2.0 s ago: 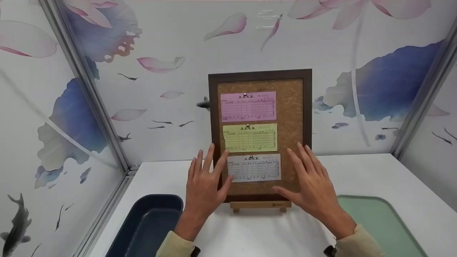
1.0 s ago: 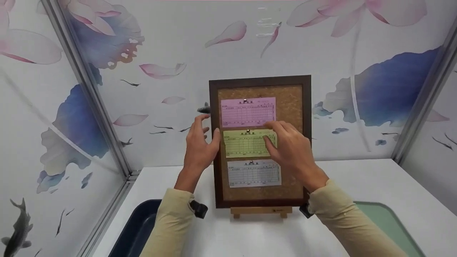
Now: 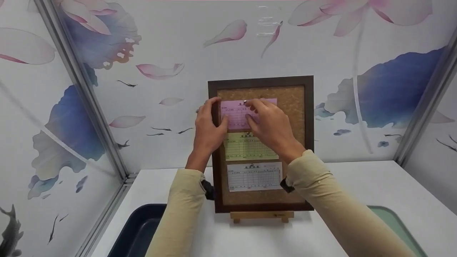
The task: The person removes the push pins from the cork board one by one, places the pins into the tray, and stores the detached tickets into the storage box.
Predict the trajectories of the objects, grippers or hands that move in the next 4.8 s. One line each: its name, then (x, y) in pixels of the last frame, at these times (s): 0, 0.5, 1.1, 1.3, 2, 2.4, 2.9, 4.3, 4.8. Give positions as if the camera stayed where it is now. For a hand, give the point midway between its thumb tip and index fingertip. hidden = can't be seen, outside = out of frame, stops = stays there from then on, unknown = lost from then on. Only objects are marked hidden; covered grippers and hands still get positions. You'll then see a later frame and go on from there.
pink paper ticket: (241, 114) (241, 114) (241, 114) (241, 114) (241, 114) (241, 114) (230, 115) stops
right hand: (249, 113) (249, 108) (248, 104) stops

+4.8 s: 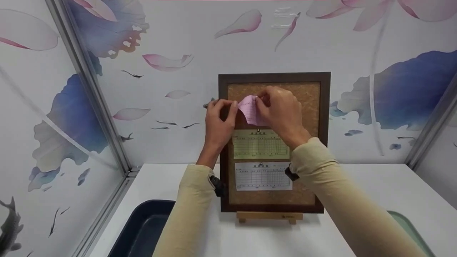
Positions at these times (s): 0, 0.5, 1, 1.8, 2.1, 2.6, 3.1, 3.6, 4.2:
pink paper ticket: (252, 111) (249, 111) (249, 112) (249, 112) (249, 112) (251, 112) (252, 112) (256, 110) (252, 121)
small metal push pin: (258, 96) (257, 97) hidden hidden hidden hidden hidden (263, 100) (283, 122)
left hand: (241, 106) (240, 111) (240, 111) (240, 110) (240, 110) (240, 110) (240, 110) (238, 109) (232, 124)
right hand: (261, 99) (261, 99) (262, 101) (263, 101) (262, 102) (263, 102) (263, 102) (266, 106) (288, 125)

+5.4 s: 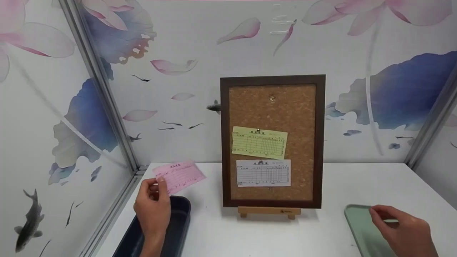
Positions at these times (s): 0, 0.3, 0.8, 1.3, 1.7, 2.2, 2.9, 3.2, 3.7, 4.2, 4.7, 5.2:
pink paper ticket: (180, 176) (169, 198) (167, 223) (168, 233) (170, 234) (168, 233) stops
small metal push pin: (371, 208) (374, 224) (374, 240) (374, 243) (377, 241) (378, 241) (374, 239) (372, 238) hidden hidden hidden hidden
left hand: (167, 179) (155, 192) (151, 228) (163, 250) (167, 249) (193, 220) (214, 196) (221, 186) (235, 169) (236, 158) (239, 146) (242, 144)
right hand: (372, 211) (376, 225) (373, 242) (374, 246) (378, 244) (381, 243) (372, 223) (358, 208) (331, 188) (313, 173) (293, 158) (279, 144)

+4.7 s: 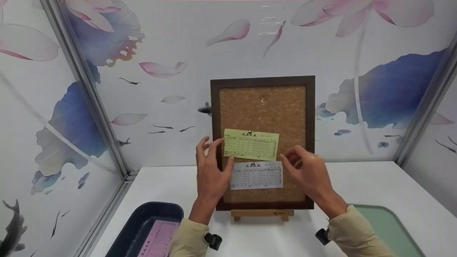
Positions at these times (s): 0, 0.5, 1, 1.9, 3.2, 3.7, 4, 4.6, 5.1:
yellow paper ticket: (251, 144) (251, 144) (246, 145) stops
left hand: (231, 149) (234, 147) (234, 135) (230, 132) stops
right hand: (285, 159) (270, 146) (257, 136) (250, 134) (255, 134) stops

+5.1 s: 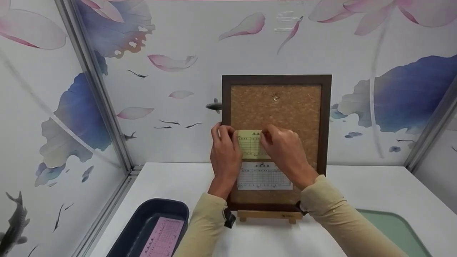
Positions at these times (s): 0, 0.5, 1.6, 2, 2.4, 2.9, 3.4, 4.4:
yellow paper ticket: (253, 145) (254, 145) (251, 152) (233, 167) (205, 186) (161, 201) (152, 235) (160, 245)
small metal push pin: (262, 131) (263, 132) (295, 154) (319, 176) (351, 200) (372, 226) (377, 241) (380, 242)
left hand: (239, 133) (239, 134) (228, 144) (212, 153) (185, 171) (143, 187) (134, 217) (159, 228)
right hand: (266, 136) (266, 136) (297, 159) (322, 179) (352, 203) (373, 227) (377, 242) (380, 247)

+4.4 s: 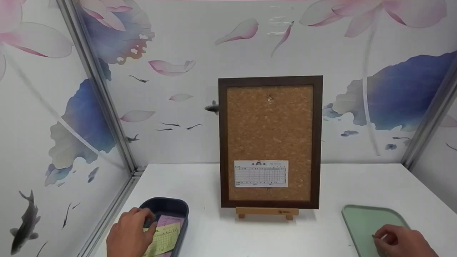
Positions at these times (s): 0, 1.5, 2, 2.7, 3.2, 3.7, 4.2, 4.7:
yellow paper ticket: (161, 240) (152, 236) stops
white paper ticket: (261, 173) (261, 173) (261, 173) (261, 173) (261, 173) (261, 173) (253, 173) (252, 173)
left hand: (161, 224) (226, 172) (236, 165) (241, 168) stops
right hand: (375, 241) (310, 188) (290, 182) (272, 174) (267, 168) (262, 165) stops

